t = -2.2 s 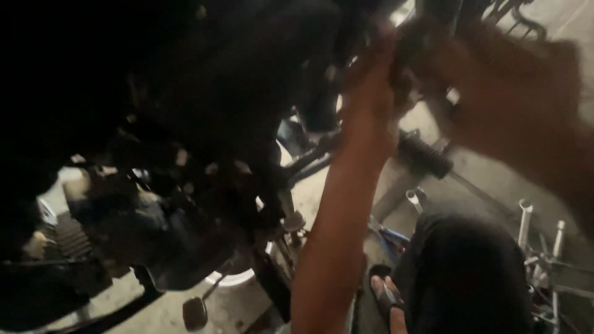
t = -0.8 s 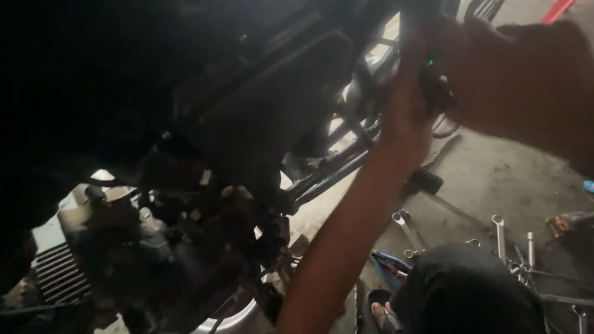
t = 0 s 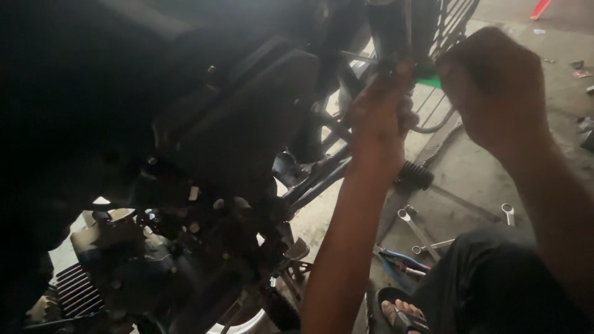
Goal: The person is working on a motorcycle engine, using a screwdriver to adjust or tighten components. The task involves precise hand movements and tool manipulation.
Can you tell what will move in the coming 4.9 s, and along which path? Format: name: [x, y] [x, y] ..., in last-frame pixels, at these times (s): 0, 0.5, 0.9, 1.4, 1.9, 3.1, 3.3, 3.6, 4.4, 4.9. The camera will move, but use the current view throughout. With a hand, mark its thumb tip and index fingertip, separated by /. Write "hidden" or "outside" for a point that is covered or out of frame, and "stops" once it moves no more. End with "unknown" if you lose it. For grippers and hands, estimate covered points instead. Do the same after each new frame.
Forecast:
left hand: [405, 76]/[401, 74] [407, 80]/[401, 61] [410, 73]/[405, 67] [405, 72]/[398, 74] [406, 81]/[405, 63] [406, 76]/[409, 57] [410, 79]/[412, 58] [408, 75]/[412, 64] [410, 76]/[404, 53] [404, 84]/[408, 66]
right hand: [447, 65]/[446, 67] [453, 75]/[454, 78] [454, 69]/[450, 74] [452, 82]/[453, 79] [467, 65]/[434, 95] [449, 79]/[456, 60] [449, 87]/[451, 87] [449, 89]/[454, 77] [445, 93]/[449, 77] [458, 79]/[447, 103]

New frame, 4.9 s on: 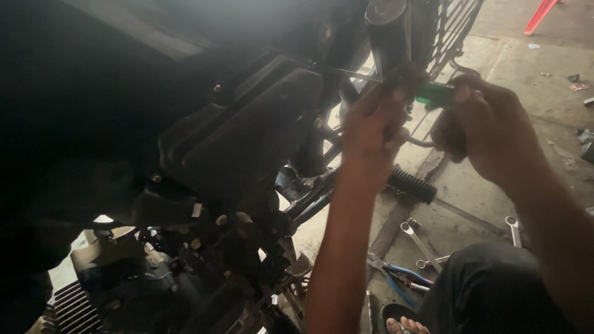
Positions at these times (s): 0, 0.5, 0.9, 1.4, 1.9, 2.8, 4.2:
left hand: [399, 96]/[403, 78] [403, 91]/[409, 74] [397, 91]/[403, 76] [396, 92]/[399, 85] [395, 93]/[397, 88] [393, 94]/[401, 84] [393, 90]/[398, 93]
right hand: [452, 91]/[442, 114] [440, 110]/[446, 92] [438, 116]/[450, 96] [431, 111]/[428, 85] [430, 115]/[429, 80] [444, 99]/[439, 84] [441, 106]/[451, 76]

